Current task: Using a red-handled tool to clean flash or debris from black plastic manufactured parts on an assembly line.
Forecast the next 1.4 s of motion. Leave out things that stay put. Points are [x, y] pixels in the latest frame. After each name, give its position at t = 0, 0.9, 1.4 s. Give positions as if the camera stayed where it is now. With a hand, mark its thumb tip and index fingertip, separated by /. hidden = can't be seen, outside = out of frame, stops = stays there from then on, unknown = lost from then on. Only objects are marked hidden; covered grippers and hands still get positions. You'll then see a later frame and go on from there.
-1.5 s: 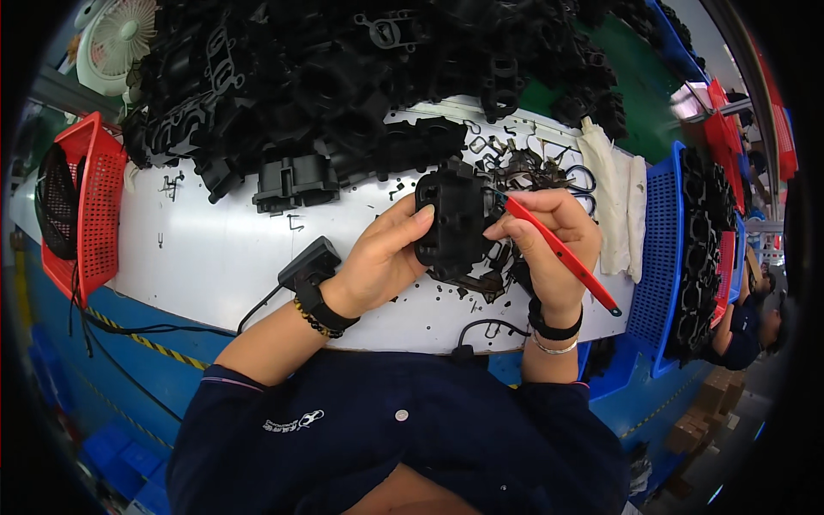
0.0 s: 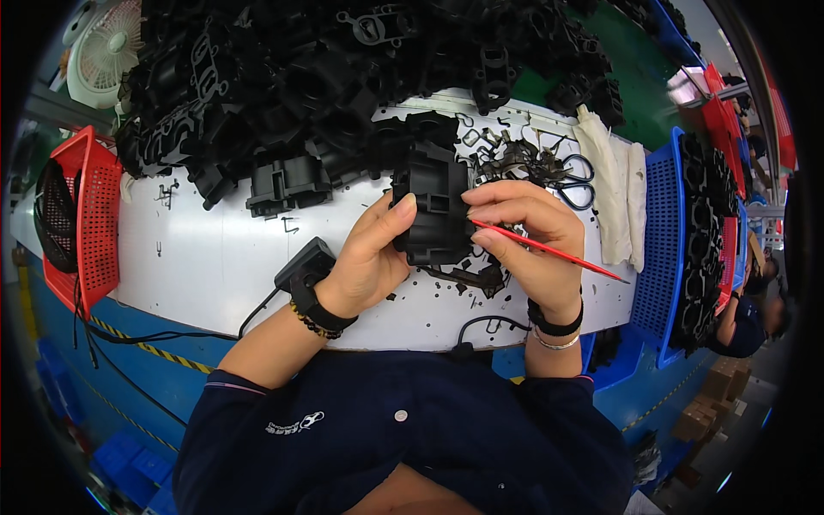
red-handled trimming tool: [546, 250] [521, 281] [541, 252]
left hand: [404, 196]/[442, 192] [414, 202]/[441, 190] [432, 220]/[442, 184]
right hand: [474, 237]/[478, 216] [465, 223]/[479, 211] [491, 202]/[505, 194]

